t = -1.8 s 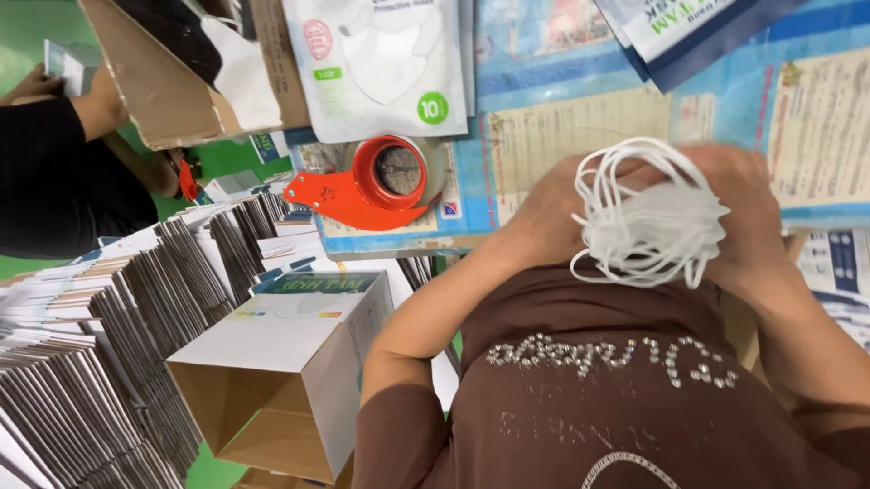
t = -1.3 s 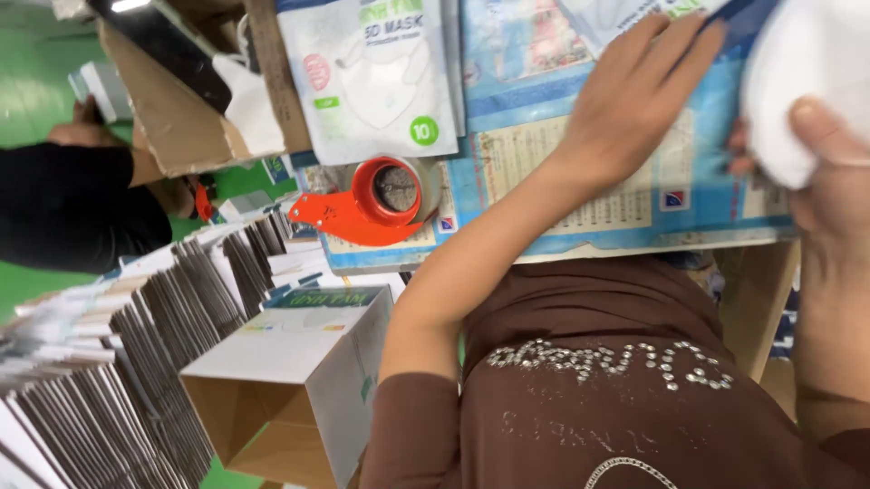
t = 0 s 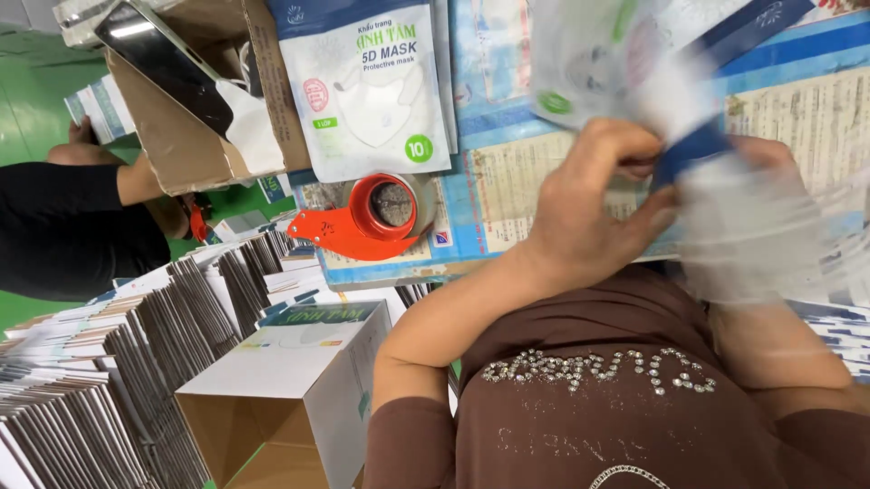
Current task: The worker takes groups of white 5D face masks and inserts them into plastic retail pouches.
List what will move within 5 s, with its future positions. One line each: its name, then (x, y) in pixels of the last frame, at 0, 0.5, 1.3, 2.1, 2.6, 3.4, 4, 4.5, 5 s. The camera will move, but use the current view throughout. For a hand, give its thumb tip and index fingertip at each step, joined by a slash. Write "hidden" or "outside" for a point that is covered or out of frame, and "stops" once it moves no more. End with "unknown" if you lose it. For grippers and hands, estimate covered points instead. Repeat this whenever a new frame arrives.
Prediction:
white and navy mask pouch: (625, 75) (647, 202) (659, 233) (356, 123) (389, 131) (489, 309) outside (251, 488) (326, 434)
stack of filled mask pouches: (364, 84) (364, 84) (364, 84) (364, 84) (406, 132) (526, 258) (263, 482) (270, 472) (340, 430)
left hand: (677, 187)/(662, 148) (698, 261)/(718, 207) (694, 234)/(688, 216) (337, 87)/(284, 82) (341, 115)/(268, 82) (433, 330)/(409, 286) outside outside/(244, 484) (321, 406)/(320, 424)
right hand: (687, 165)/(720, 142) (679, 206)/(676, 202) (696, 248)/(700, 227) (437, 75)/(441, 41) (422, 123)/(444, 46) (594, 270)/(583, 230) (565, 316)/(549, 298) (553, 288)/(540, 272) (532, 303)/(512, 283)

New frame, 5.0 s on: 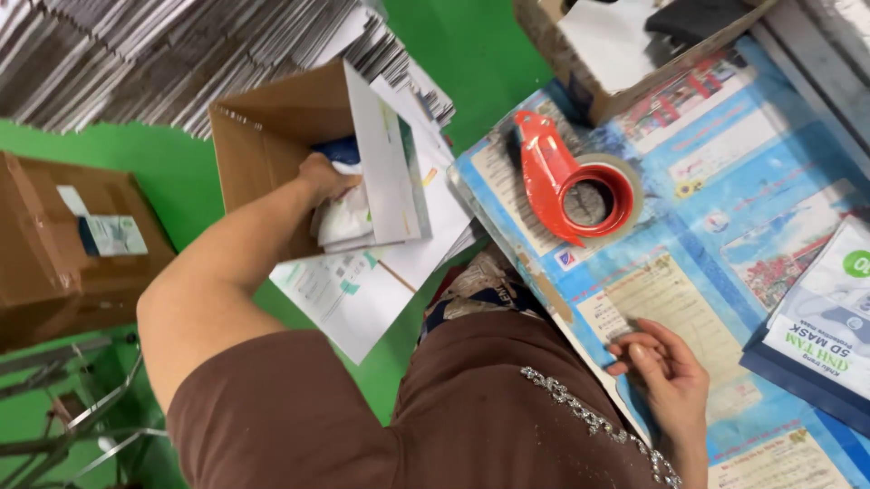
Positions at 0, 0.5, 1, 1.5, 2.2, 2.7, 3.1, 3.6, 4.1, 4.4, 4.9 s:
stack of filled mask pouches: (345, 211) hidden hidden hidden (378, 209) (378, 209) hidden hidden hidden hidden hidden
stack of white face masks: hidden hidden outside outside (767, 345) (742, 371) (723, 434) outside outside outside outside
white and navy mask pouch: (829, 319) (829, 319) (829, 319) (829, 319) (829, 319) (829, 319) (829, 319) (829, 319) outside outside outside
left hand: (364, 182)/(337, 187) (442, 196)/(439, 189) (800, 305)/(798, 298) (802, 300)/(800, 294) (737, 362)/(765, 334) (690, 376)/(728, 340) (698, 404)/(727, 407) outside outside outside outside
right hand: (640, 351)/(641, 323) outside outside unknown

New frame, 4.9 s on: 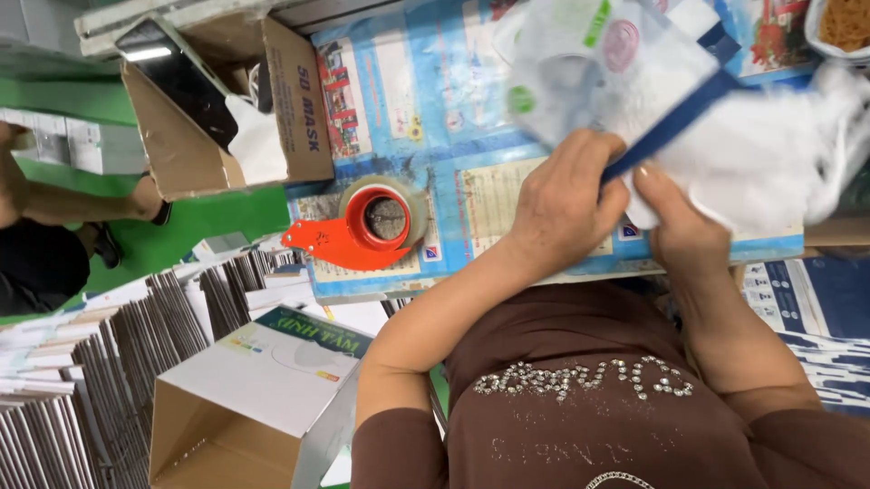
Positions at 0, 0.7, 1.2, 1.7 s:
white and navy mask pouch: (612, 79) (609, 233) (623, 247) (595, 247)
left hand: (619, 172)/(617, 146) (658, 253)/(660, 184) (641, 239)/(644, 223) (603, 208)/(593, 200)
right hand: (639, 172)/(650, 145) (651, 246)/(651, 241) (649, 236)/(647, 227) (644, 258)/(655, 262)

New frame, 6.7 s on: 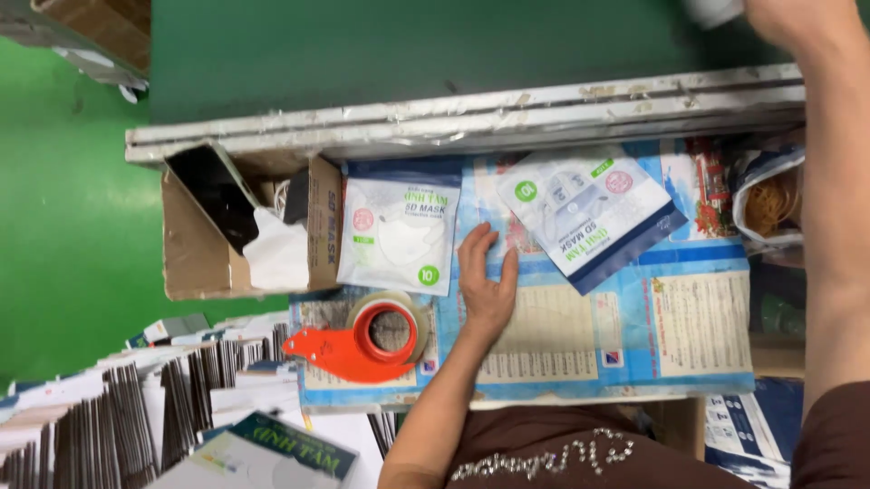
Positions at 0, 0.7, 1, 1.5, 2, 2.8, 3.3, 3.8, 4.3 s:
stack of white face masks: hidden (566, 295) (665, 381) (607, 364) (661, 334) (696, 245) (670, 375) hidden hidden
white and navy mask pouch: (591, 215) (591, 215) (591, 215) (591, 215) (591, 215) (578, 221) (599, 274) (617, 343) (638, 374)
left hand: (513, 255)/(494, 235) (550, 319)/(543, 277) (472, 305)/(567, 315) (583, 360)/(590, 323) (614, 312)/(629, 287) (626, 249)/(627, 245) (651, 337)/(641, 318) (679, 397)/(668, 367) (659, 377)/(659, 369)

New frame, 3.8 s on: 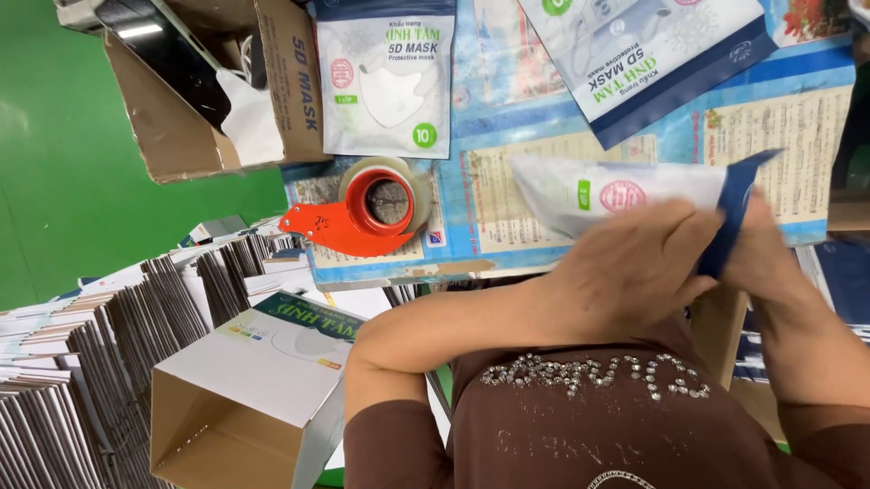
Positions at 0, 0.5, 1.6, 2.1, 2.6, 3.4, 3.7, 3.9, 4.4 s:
white and navy mask pouch: (639, 204) (656, 233) (394, 99) (381, 86) stops
stack of white face masks: hidden hidden outside hidden hidden (633, 227) (595, 223) (600, 231) (783, 103)
white and navy mask pouch: (646, 54) (646, 54) (646, 54) (646, 54) (646, 54) (646, 54) (646, 54) (646, 54) (627, 17)
left hand: (708, 257)/(699, 221) (680, 230)/(681, 219) (372, 90)/(326, 66) (525, 151)/(511, 116) (523, 163)/(499, 120) (532, 272)/(575, 188) (572, 238)/(578, 200) (592, 244)/(603, 208) (632, 101)/(643, 78)
right hand: (677, 216)/(669, 206) (680, 239)/(682, 225) (583, 165)/(579, 140) outside outside (643, 244)/(634, 179) (601, 222)/(600, 175) (607, 217)/(598, 180) (722, 117)/(708, 101)

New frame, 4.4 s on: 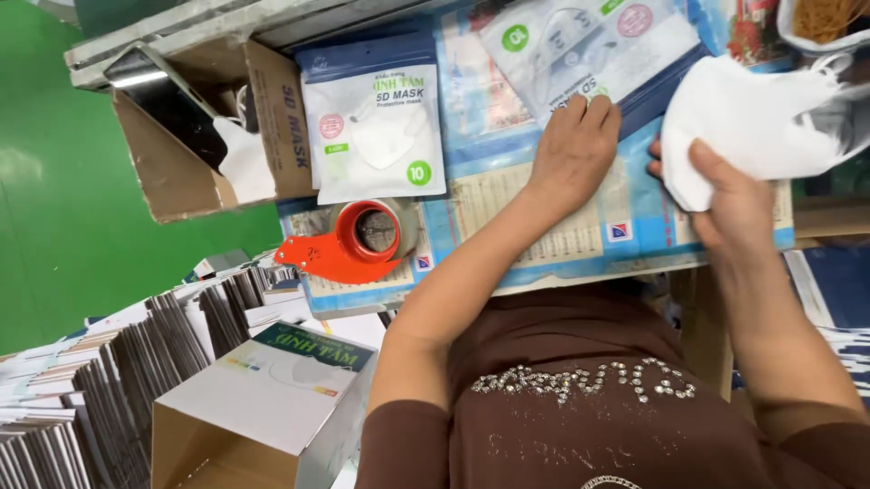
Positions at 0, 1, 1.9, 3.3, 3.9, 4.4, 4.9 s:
stack of white face masks: (754, 125) (729, 118) hidden hidden hidden hidden hidden
white and navy mask pouch: (598, 54) (576, 91) (632, 264) (445, 113) (356, 103) (354, 82) (354, 82)
left hand: (610, 130)/(618, 109) (628, 155)/(622, 151) (667, 271)/(663, 212) (417, 124)/(354, 81) (373, 137)/(340, 114) (483, 164)/(464, 132) (514, 153)/(475, 102)
right hand: (697, 140)/(683, 124) (655, 156)/(671, 113) (663, 262)/(648, 247) (493, 168)/(492, 123) (410, 146)/(421, 61) unknown

